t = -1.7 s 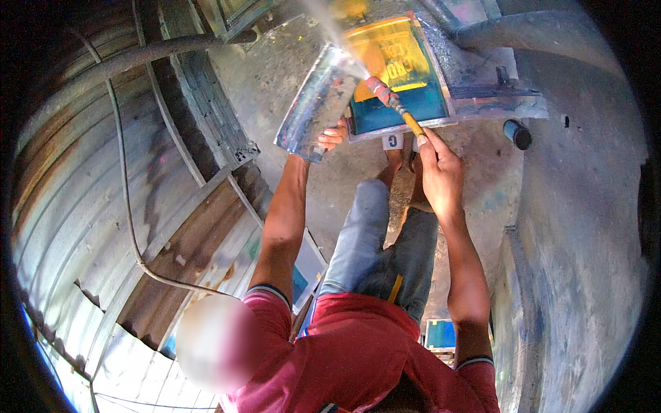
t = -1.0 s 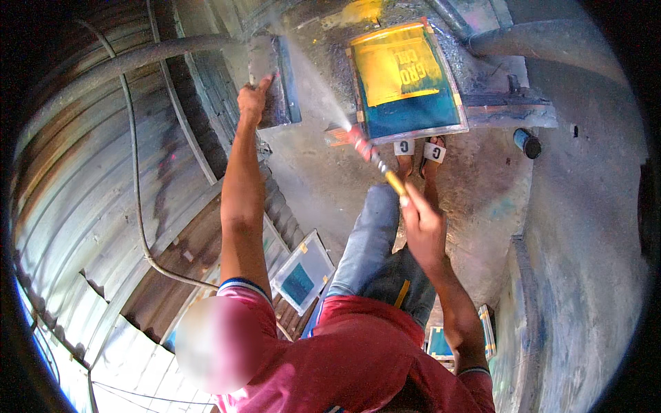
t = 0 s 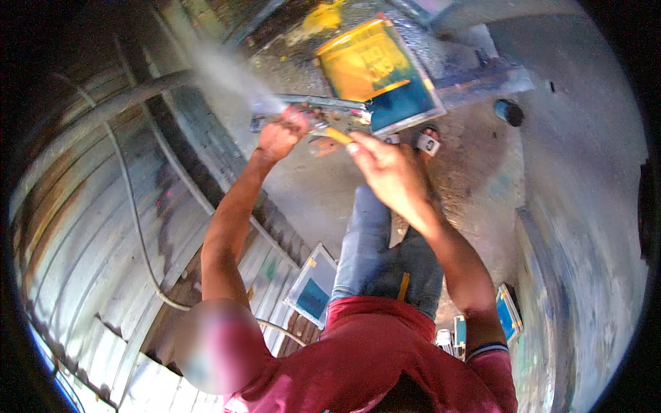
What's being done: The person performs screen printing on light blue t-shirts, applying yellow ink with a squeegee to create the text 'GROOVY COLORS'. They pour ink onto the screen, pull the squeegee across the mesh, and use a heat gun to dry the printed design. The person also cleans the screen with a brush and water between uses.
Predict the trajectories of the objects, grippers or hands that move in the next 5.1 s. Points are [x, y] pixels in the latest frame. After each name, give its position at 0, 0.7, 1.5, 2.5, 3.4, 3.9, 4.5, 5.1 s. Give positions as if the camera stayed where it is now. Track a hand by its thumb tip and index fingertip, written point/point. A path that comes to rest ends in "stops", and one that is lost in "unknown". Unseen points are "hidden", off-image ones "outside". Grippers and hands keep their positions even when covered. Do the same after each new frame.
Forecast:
wooden squeegee with blue blade: [312, 110] [453, 95] [460, 87] stops
teal 'GROOVY COLORS' printing screen: [378, 75] [378, 75] [378, 75] [366, 82] [365, 74] [312, 104] [308, 100] [307, 99]
yellow hose with red spray nozzle: [314, 125] [444, 145] [451, 151] [377, 135] [362, 114] [355, 140] [332, 90] [334, 58]
left hand: [286, 131]/[302, 118] [440, 107]/[442, 100] [459, 124]/[455, 104] [342, 144]/[342, 145] [327, 131]/[324, 120] [279, 148]/[272, 129] [261, 127]/[258, 107] [265, 135]/[257, 111]
right hand: [354, 146]/[356, 135] [462, 196]/[461, 184] [469, 186]/[464, 181] [397, 157]/[396, 150] [386, 138]/[385, 129] [380, 170]/[380, 160] [359, 106]/[360, 105] [355, 65]/[357, 71]

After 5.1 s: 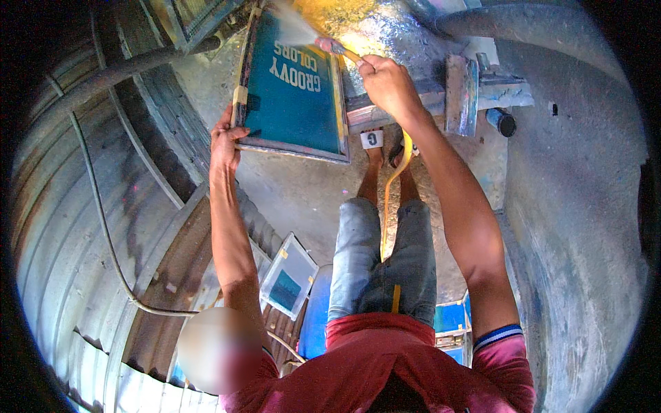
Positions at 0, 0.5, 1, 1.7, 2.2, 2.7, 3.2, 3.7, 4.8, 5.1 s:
teal 'GROOVY COLORS' printing screen: [292, 87] [293, 85] [297, 85] [300, 87] [303, 86] [303, 86] [303, 86] [299, 87] [341, 104] [338, 103]
yellow hose with red spray nozzle: [338, 50] [350, 79] [354, 109] [371, 94] [358, 91] [364, 143] [371, 121] [342, 156] [402, 156] [398, 127]
left hand: [244, 131]/[236, 100] [247, 132]/[237, 99] [242, 131]/[237, 101] [245, 128]/[239, 97] [247, 128]/[240, 94] [248, 125]/[240, 92] [244, 127]/[239, 93] [246, 127]/[238, 91] [413, 147]/[403, 129] [410, 154]/[396, 130]
right hand: [363, 61]/[362, 68] [369, 94]/[369, 98] [371, 124]/[371, 123] [386, 113]/[385, 111] [372, 117]/[372, 108] [374, 172]/[375, 164] [385, 156]/[385, 145] [360, 202]/[364, 190] [423, 189]/[422, 170] [420, 161]/[420, 143]

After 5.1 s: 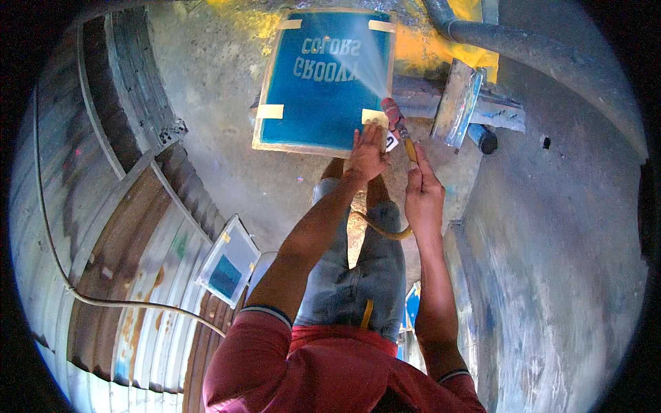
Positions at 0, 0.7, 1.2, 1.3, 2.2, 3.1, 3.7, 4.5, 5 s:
wooden squeegee with blue blade: [458, 104] [458, 104] [458, 104] [458, 104] [458, 104] [458, 104] [458, 104] [458, 103] [394, 153]
yellow hose with red spray nozzle: [400, 125] [359, 128] [371, 116] [417, 121] [385, 130] [393, 81] [469, 124] [440, 79] [440, 79]
left hand: [389, 154]/[381, 125] [344, 160]/[339, 139] [343, 163]/[340, 140] [343, 162]/[340, 140] [406, 277]/[399, 282] [445, 265]/[441, 247] [427, 265]/[423, 253] [348, 229]/[347, 222] [414, 201]/[408, 191]
right hand: [417, 168]/[419, 148] [361, 172]/[364, 149] [379, 157]/[379, 139] [408, 158]/[410, 142] [421, 287]/[442, 260] outside [430, 263]/[435, 248] [452, 125]/[449, 129] [427, 187]/[416, 175]

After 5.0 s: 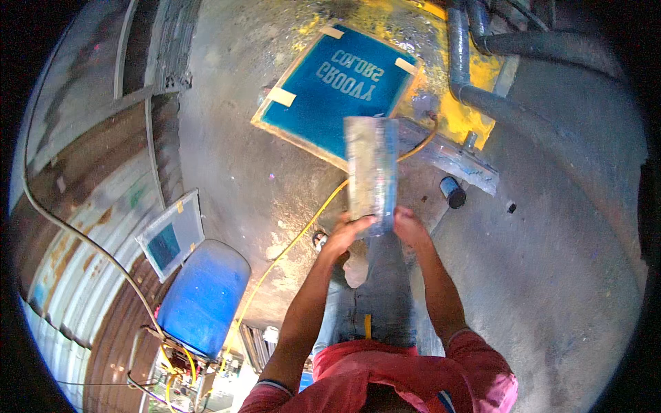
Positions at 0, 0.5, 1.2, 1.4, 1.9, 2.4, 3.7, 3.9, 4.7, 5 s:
wooden squeegee with blue blade: [371, 173] [291, 309] [350, 320] [368, 317] [331, 328] [275, 340] [181, 313] [172, 307] [109, 279] [106, 287]
teal 'GROOVY COLORS' printing screen: [337, 93] [330, 67] [266, 230] [272, 273] [249, 318] [234, 320] [162, 287] [153, 278] [113, 256] [106, 249]
left hand: [376, 221]/[371, 213] [314, 314]/[319, 318] [357, 322]/[364, 320] [364, 320]/[369, 315] [328, 332]/[334, 329] [279, 343]/[281, 342] [182, 316]/[185, 316] [172, 310]/[174, 310] [111, 284]/[112, 282] [107, 286]/[107, 286]
right hand: [390, 214]/[383, 202] [397, 71]/[393, 81] [285, 253]/[277, 240] [269, 284]/[262, 275] [250, 323]/[245, 318] [241, 327]/[241, 322] [162, 292]/[162, 288] [150, 281]/[150, 277] [114, 262]/[114, 260] [103, 250]/[103, 247]

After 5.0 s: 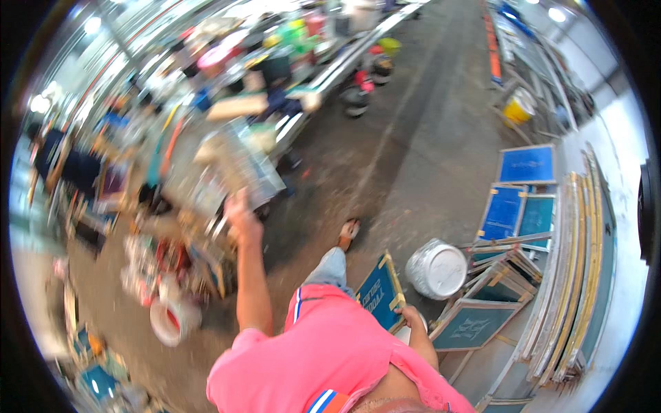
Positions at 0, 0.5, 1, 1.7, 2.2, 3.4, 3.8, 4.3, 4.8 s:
wooden squeegee with blue blade: [240, 165] [301, 82] hidden hidden hidden hidden hidden hidden hidden
teal 'GROOVY COLORS' printing screen: [380, 294] [433, 203] [458, 132] [474, 85] [478, 59] [469, 7] [468, 4] outside outside
left hand: [244, 190]/[242, 186] [295, 67]/[279, 63] [383, 119]/[377, 121] [452, 35]/[451, 36] [454, 38]/[449, 42] [475, 8]/[472, 14] [466, 5]/[466, 6] outside/[461, 1] outside
right hand: [395, 308]/[396, 308] [434, 230]/[440, 233] [464, 135]/[466, 141] [476, 91]/[479, 96] [482, 62]/[482, 65] [478, 12]/[478, 13] [474, 4]/[475, 6] [470, 1]/[468, 3] outside

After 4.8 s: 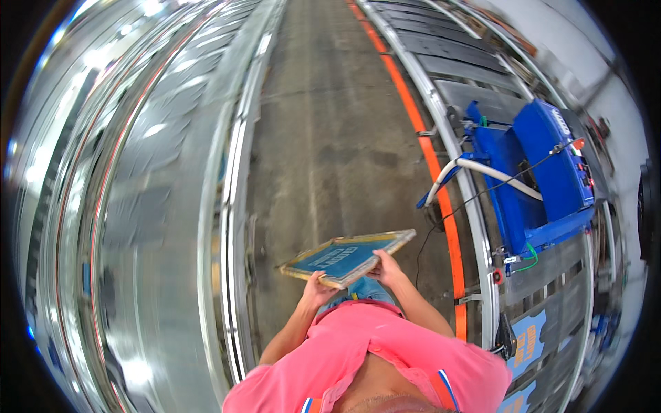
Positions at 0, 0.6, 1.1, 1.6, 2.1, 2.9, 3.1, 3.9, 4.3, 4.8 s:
teal 'GROOVY COLORS' printing screen: [346, 257] [353, 120] [326, 75] [291, 58] hidden hidden hidden hidden hidden hidden
left hand: [322, 269]/[333, 269] [292, 168]/[293, 173] [280, 129]/[281, 135] [288, 86]/[299, 94] [308, 65]/[319, 71] [308, 65]/[320, 71] [312, 69]/[320, 77] [342, 89]/[340, 90] [354, 98]/[358, 103] [402, 175]/[399, 181]
right hand: [374, 251]/[369, 256] [349, 117]/[351, 121] [329, 76]/[331, 79] [302, 60]/[303, 61] [293, 75]/[293, 79] [287, 81]/[288, 85] [287, 80]/[288, 84] [291, 91]/[292, 94] [302, 136]/[302, 138] [316, 231]/[316, 229]

